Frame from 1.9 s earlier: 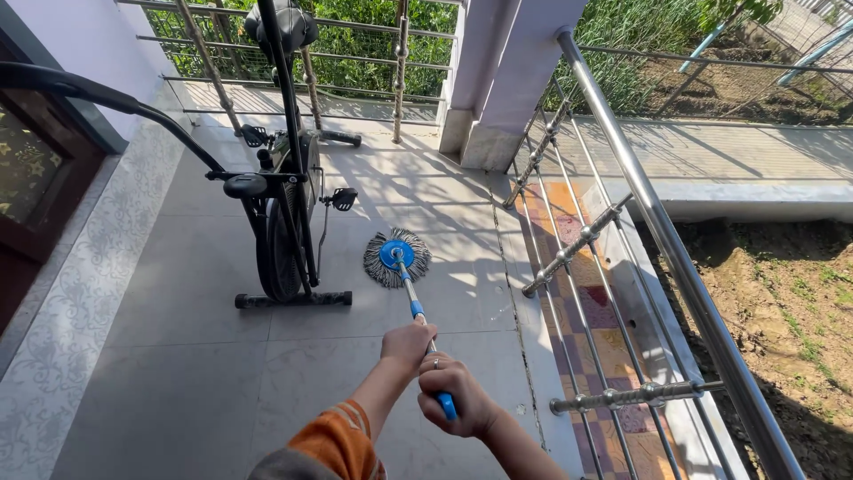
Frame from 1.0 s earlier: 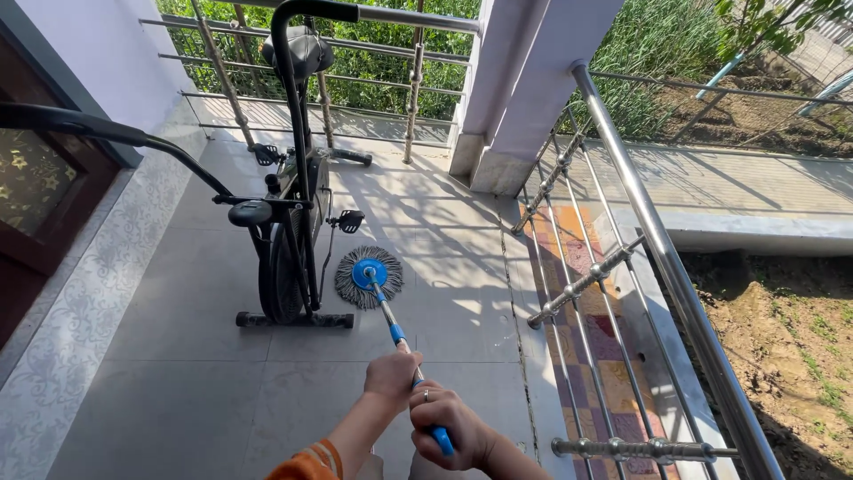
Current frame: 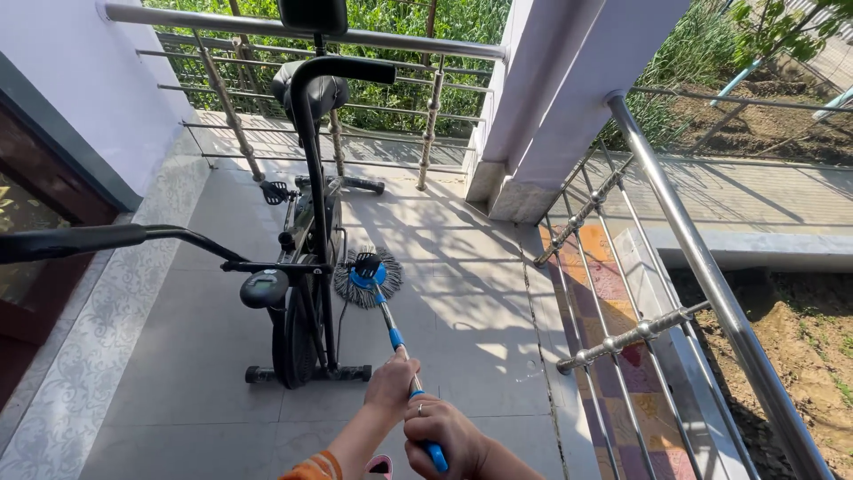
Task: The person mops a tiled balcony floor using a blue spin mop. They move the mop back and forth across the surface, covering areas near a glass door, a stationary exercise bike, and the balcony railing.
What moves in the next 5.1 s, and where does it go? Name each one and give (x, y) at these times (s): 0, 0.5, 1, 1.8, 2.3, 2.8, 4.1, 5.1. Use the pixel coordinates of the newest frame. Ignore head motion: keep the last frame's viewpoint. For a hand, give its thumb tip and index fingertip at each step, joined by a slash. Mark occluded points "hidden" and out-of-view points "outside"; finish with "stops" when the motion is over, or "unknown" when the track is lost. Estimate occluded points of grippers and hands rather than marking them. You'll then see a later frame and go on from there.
blue spin mop: (392, 328) (431, 305) (428, 342) (398, 225) (411, 224) (445, 231) (481, 201) (495, 230)
left hand: (410, 377)/(410, 382) (435, 362)/(436, 365) (449, 408)/(442, 405) (409, 269)/(422, 269) (438, 266)/(435, 266) (459, 266)/(448, 262) (494, 219)/(500, 227) (513, 254)/(511, 271)
right hand: (416, 441)/(431, 443) (434, 424)/(447, 423) (442, 479)/(441, 474) (430, 296)/(432, 294) (433, 274)/(436, 275) (452, 275)/(454, 276) (497, 240)/(494, 242) (521, 297)/(520, 294)

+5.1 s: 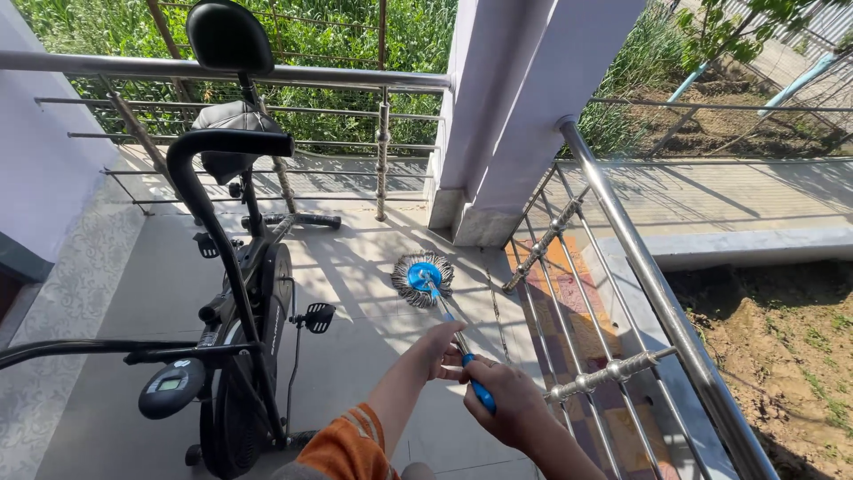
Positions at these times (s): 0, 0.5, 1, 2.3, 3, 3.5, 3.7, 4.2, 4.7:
blue spin mop: (440, 304) (456, 297) (479, 314) (496, 306) (518, 357) (509, 308) (518, 311) (559, 400) (559, 403)
left hand: (464, 325)/(464, 341) (468, 323)/(475, 331) (484, 334)/(485, 347) (505, 346)/(484, 336) (519, 376)/(510, 385) (479, 346)/(467, 350) (473, 335)/(470, 340) (545, 394)/(543, 404) (515, 464)/(519, 472)
right hand: (470, 393)/(469, 387) (472, 354)/(473, 352) (509, 394)/(503, 386) (502, 379)/(494, 361) (553, 448)/(553, 426) (514, 354)/(521, 356) (547, 393)/(543, 359) outside/(604, 476) outside/(590, 455)

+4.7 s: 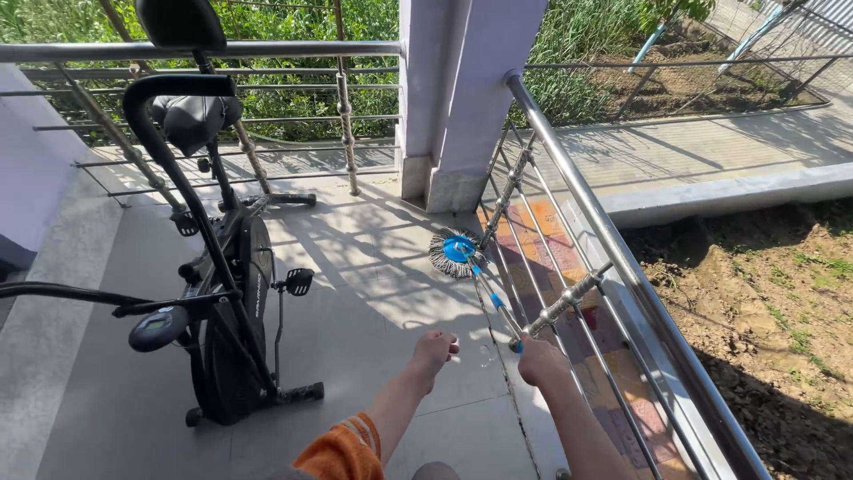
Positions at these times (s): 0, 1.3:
blue spin mop: (493, 297) (512, 351)
left hand: (452, 340)/(456, 347) (516, 431)/(533, 398)
right hand: (527, 363)/(521, 337) (535, 431)/(527, 395)

